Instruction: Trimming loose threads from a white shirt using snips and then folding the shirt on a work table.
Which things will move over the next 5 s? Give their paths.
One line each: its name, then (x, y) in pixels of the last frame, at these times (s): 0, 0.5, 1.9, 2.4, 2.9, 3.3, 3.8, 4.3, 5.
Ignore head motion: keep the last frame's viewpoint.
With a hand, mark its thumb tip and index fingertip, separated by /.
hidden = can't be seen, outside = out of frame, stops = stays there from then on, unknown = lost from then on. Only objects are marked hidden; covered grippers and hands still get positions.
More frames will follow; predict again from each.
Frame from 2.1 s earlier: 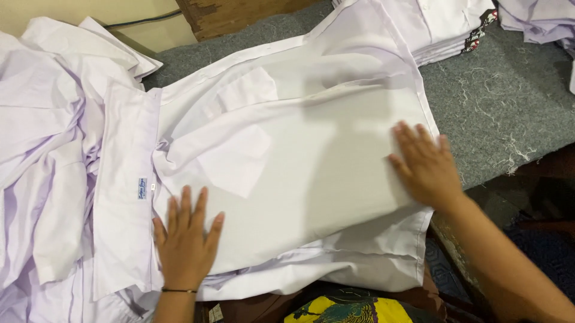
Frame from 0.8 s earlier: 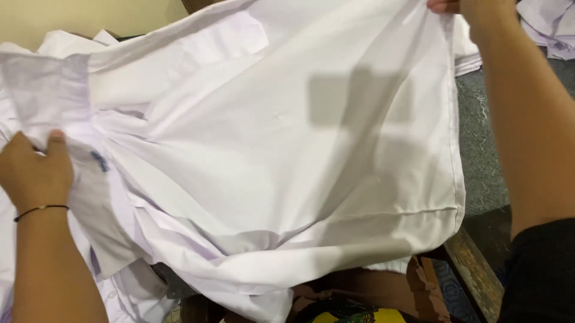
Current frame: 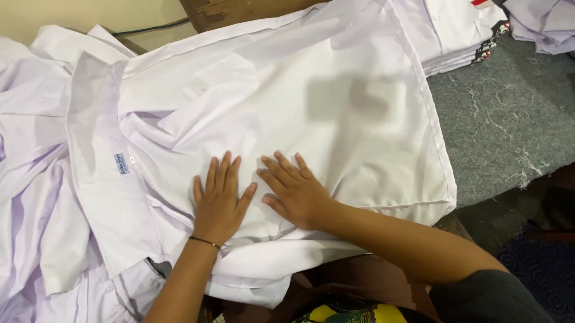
left hand: (255, 185)/(239, 161) (232, 231)/(237, 207) (224, 212)/(207, 230) (254, 195)/(238, 169) (253, 198)/(237, 171) (254, 197)/(237, 172) (254, 197)/(237, 170) (255, 197)/(238, 172) (251, 198)/(238, 169)
right hand: (264, 199)/(260, 174) (370, 217)/(364, 202) (307, 206)/(301, 189) (286, 203)/(281, 169) (411, 163)/(420, 130) (265, 210)/(259, 172) (377, 169)/(378, 136) (280, 200)/(277, 159) (404, 153)/(405, 120)

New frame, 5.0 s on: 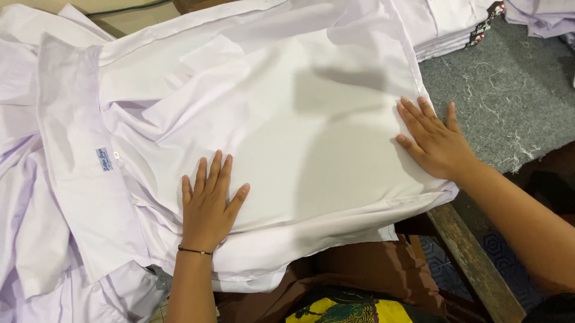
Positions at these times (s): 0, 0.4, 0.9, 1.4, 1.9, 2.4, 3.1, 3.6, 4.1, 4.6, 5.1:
white collared shirt with blue label: (252, 142) (252, 142) (252, 142) (262, 145) (265, 147) (265, 149) (263, 144) (261, 139) (265, 138) (258, 143) (259, 147)
right hand: (400, 138)/(401, 104) (325, 175)/(322, 140) (384, 161)/(379, 137) (326, 264)/(312, 253) (313, 270)/(311, 256) (321, 245)/(320, 241) (476, 130)/(466, 128) (408, 86)/(403, 82) (426, 92)/(443, 69) (448, 169)/(465, 179) (455, 175)/(471, 183)

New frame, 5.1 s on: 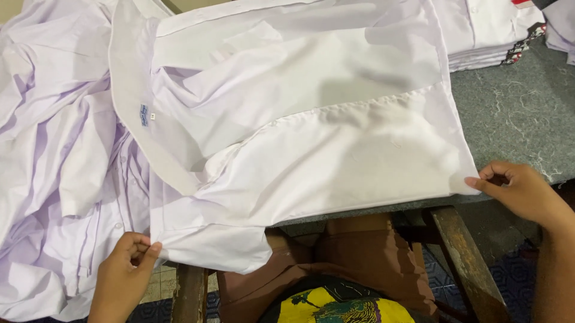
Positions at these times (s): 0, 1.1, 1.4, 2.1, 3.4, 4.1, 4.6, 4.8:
white collared shirt with blue label: (286, 121) (290, 118) (289, 115) (287, 109) stops
left hand: (157, 246)/(152, 249) (140, 123)/(122, 139) (143, 134)/(132, 102) (233, 159)/(213, 134) (258, 172)/(248, 142) stops
right hand: (469, 182)/(484, 192) (452, 98)/(463, 98) (452, 98)/(461, 100) (280, 178)/(280, 144) (440, 137)/(453, 113) (376, 157)/(385, 124) (413, 134)/(433, 105) (294, 170)/(292, 137)

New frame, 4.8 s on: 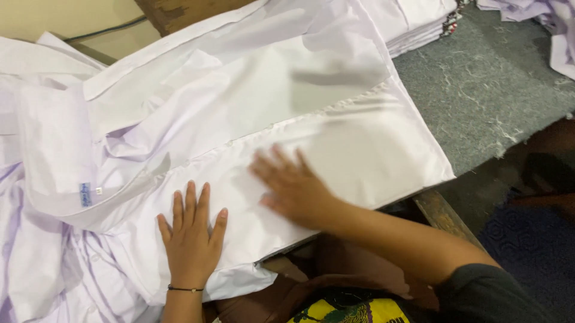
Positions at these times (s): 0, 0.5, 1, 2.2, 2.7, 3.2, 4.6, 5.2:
white collared shirt with blue label: (235, 144) (235, 144) (235, 144) (241, 141) (237, 141) (244, 141) (253, 136) (253, 136)
left hand: (223, 213)/(206, 186) (224, 213)/(207, 185) (220, 216)/(206, 189) (158, 221)/(128, 195) (115, 274)/(103, 273) (132, 282)/(126, 289) (126, 225)/(110, 231) (127, 237)/(124, 239)
right hand: (263, 200)/(251, 167) (329, 139)/(334, 105) (406, 91)/(414, 77) (407, 85)/(419, 94) (407, 113)/(425, 116) (413, 106)/(423, 111) (324, 160)/(323, 149) (324, 159)/(324, 148)

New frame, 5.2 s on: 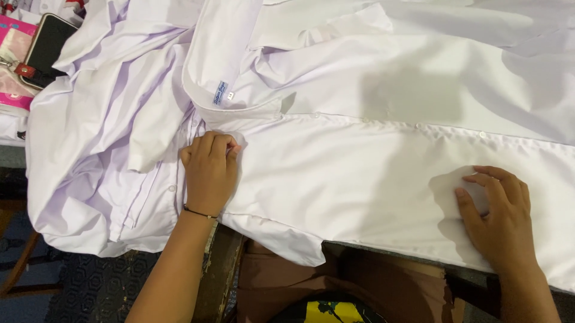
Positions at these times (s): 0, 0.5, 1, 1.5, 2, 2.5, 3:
left hand: (234, 150)/(232, 150) (252, 196)/(255, 209) (302, 287)/(291, 210) (312, 297)/(310, 229) outside/(336, 289) (291, 185)/(284, 148) (279, 174)/(277, 145)
right hand: (462, 192)/(468, 181) (463, 193)/(467, 180) (462, 193)/(467, 181) (464, 193)/(469, 182) (464, 191)/(470, 179) (501, 199)/(508, 163) (541, 201)/(572, 174)

